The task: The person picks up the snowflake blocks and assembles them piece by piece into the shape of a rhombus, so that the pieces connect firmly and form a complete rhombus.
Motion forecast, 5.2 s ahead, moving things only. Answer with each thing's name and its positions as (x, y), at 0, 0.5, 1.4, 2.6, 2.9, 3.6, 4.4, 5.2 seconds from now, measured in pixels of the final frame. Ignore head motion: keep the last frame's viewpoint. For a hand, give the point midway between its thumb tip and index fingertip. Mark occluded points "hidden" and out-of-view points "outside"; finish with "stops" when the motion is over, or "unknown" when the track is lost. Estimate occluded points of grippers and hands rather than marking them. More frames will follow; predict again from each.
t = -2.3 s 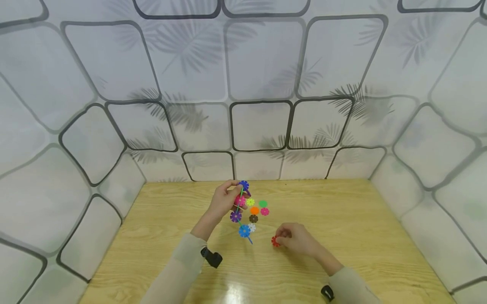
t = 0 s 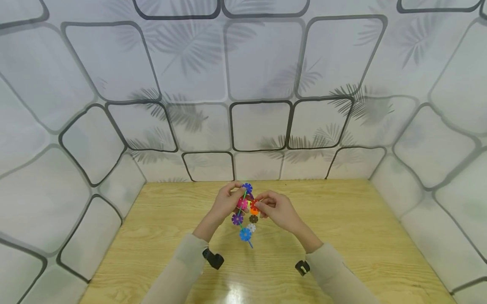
red snowflake block: (254, 205) (254, 204) (256, 201) (254, 207) (251, 207) (247, 206) (243, 206) (241, 204)
left hand: (247, 188) (248, 189) (249, 189) (251, 207) (249, 206) (246, 205) (243, 205) (240, 204)
right hand: (255, 203) (255, 202) (257, 196) (254, 199) (262, 197) (266, 208) stops

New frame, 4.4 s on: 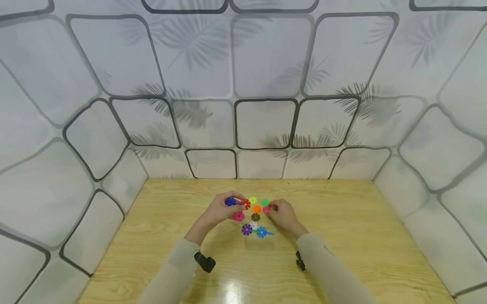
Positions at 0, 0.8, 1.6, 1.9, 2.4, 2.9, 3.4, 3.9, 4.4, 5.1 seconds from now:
pink snowflake block: (267, 209) (269, 210) (264, 203) (263, 202) (259, 201) (256, 201) (253, 201) stops
right hand: (267, 209) (268, 209) (265, 204) (263, 203) (258, 202) (255, 202) stops

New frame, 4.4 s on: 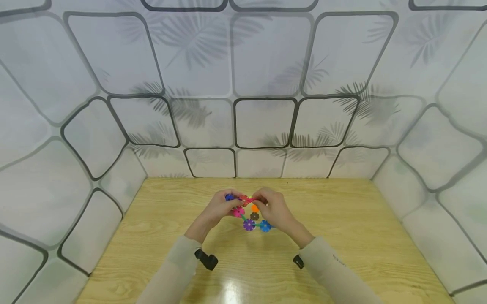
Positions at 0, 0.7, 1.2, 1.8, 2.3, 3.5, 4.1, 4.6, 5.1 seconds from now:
right hand: (252, 201) (252, 203) (261, 199) (264, 202) (265, 203) (264, 201) (265, 203) (267, 200) (261, 196)

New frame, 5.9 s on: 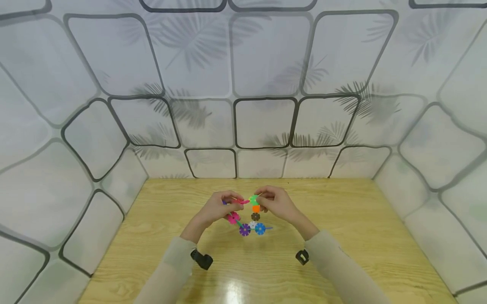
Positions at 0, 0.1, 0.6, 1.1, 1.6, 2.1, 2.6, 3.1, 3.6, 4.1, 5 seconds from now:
right hand: (255, 197) (255, 197) (254, 197) (253, 198) (251, 199) (252, 199) (251, 201) (252, 203) (253, 201) (259, 199) (256, 210)

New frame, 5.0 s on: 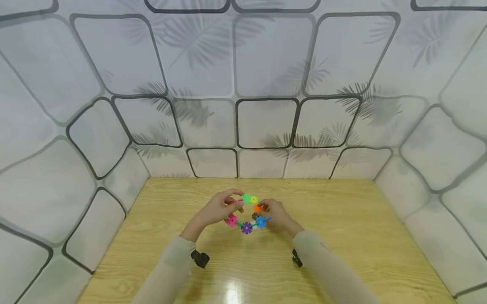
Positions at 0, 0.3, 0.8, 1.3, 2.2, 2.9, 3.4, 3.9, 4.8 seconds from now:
orange snowflake block: (257, 209) (257, 209) (258, 208) (258, 208) (258, 206) (256, 198) stops
right hand: (257, 210) (257, 210) (256, 211) (257, 210) (259, 206) (256, 200) (254, 201) stops

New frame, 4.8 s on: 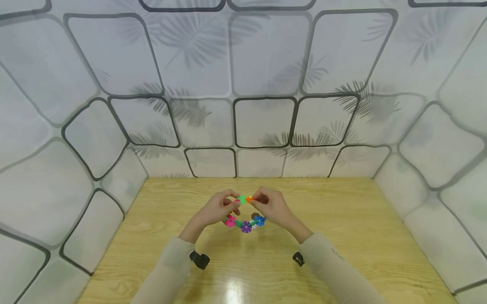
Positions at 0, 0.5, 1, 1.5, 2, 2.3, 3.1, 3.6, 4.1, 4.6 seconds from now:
multicolored snowflake block chain: (231, 220) (232, 222) (233, 226) (230, 228) (230, 233) (231, 236) (231, 237) (231, 236) (229, 232) (229, 229)
red snowflake block: hidden hidden (231, 220) (229, 222) (229, 227) (230, 230) (230, 231) (230, 230) (228, 226) (227, 222)
green snowflake block: (243, 199) (242, 200) (238, 201) (236, 203) (238, 209) (240, 211) (238, 212) (237, 211) (235, 207) (234, 204)
orange snowflake block: (250, 199) (248, 200) (246, 202) (245, 205) (248, 212) (249, 215) (247, 216) (247, 214) (244, 209) (243, 205)
brown snowflake block: (255, 215) (255, 215) (255, 215) (255, 215) (255, 215) (255, 215) (256, 217) (256, 216) (258, 214) (256, 203)
left hand: (241, 201) (242, 202) (246, 202) (244, 205) (246, 212) (247, 214) (246, 215) (246, 214) (243, 209) (241, 205)
right hand: (251, 202) (250, 203) (247, 204) (253, 203) (256, 205) (256, 211) (256, 216) (257, 217) (260, 212) (257, 202)

